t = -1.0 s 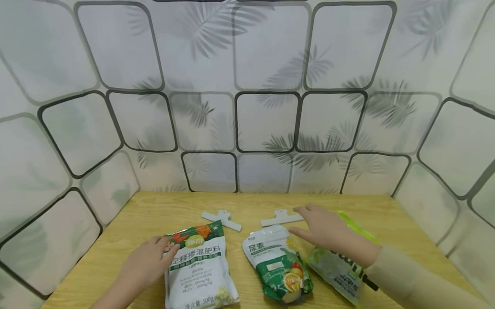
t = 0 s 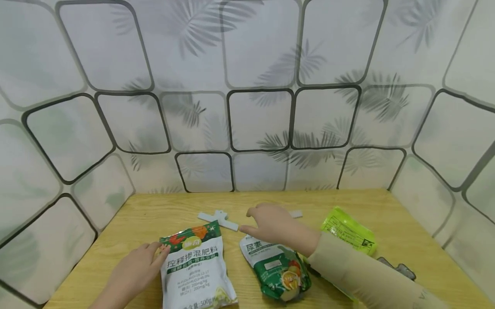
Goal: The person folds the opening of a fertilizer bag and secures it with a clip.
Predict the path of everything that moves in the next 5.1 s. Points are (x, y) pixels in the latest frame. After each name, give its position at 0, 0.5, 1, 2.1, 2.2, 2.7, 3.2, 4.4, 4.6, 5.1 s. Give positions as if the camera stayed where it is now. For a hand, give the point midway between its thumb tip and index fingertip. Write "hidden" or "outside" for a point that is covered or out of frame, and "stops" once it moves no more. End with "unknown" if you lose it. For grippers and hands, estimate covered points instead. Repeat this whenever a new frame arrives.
left hand: (167, 248) (165, 251) (162, 263) (166, 273) (167, 273) (169, 272) (167, 271) (167, 266) (167, 265) (167, 259)
right hand: (244, 224) (223, 233) (222, 241) (223, 254) (223, 254) (222, 255) (222, 257) (219, 253) (217, 251) (218, 245)

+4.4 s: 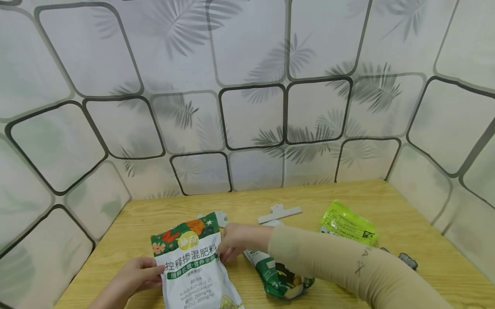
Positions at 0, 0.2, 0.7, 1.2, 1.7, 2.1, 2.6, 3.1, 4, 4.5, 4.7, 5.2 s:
large white fertilizer bag with green floral top: (195, 268) (195, 267) (193, 263) (192, 258) (191, 254) (190, 252) (189, 249) (188, 244) (188, 236) stops
left hand: (167, 268) (167, 267) (167, 260) (166, 252) (164, 247) (162, 246) (161, 241) (160, 237) (160, 232) (158, 235) (157, 237) (155, 233)
right hand: (218, 252) (217, 250) (217, 244) (217, 238) (217, 235) (218, 234) (220, 231) (218, 228) (220, 223) (219, 226) stops

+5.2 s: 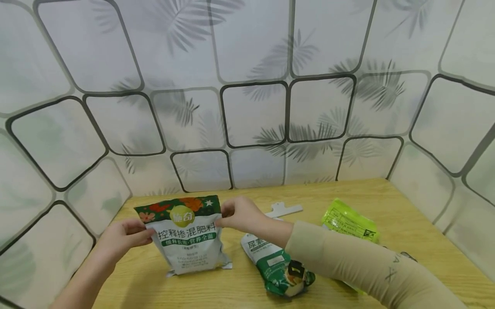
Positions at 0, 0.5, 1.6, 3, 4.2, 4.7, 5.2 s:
left hand: (155, 231) (151, 226) (152, 219) (155, 214) (154, 213) (149, 217) (153, 214)
right hand: (216, 224) (212, 218) (211, 209) (213, 207) stops

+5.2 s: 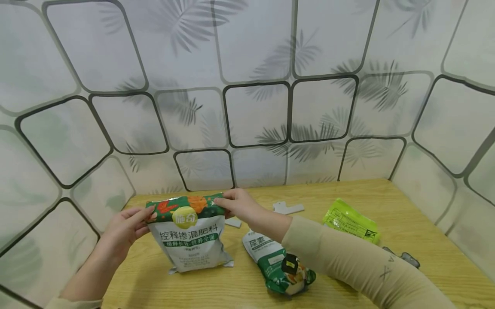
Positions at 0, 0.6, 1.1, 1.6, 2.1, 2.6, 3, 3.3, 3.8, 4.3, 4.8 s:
left hand: (156, 211) (159, 206) (159, 208) (159, 209) (159, 212) (161, 219) stops

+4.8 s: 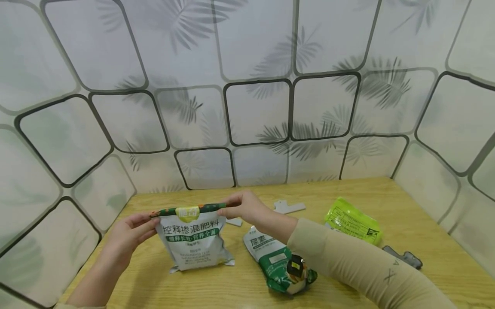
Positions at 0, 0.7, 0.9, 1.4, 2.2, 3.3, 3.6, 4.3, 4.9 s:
right hand: (217, 209) (218, 211) (218, 211) (218, 210) (221, 196) (224, 187) (225, 188) (229, 196) (231, 202)

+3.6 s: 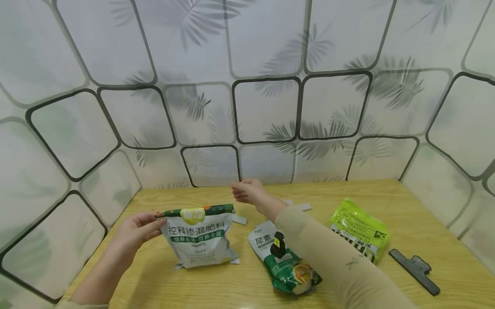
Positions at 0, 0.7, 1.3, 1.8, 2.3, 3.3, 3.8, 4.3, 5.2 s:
right hand: (232, 186) (234, 195) (237, 200) (237, 202) (235, 207) (233, 211) stops

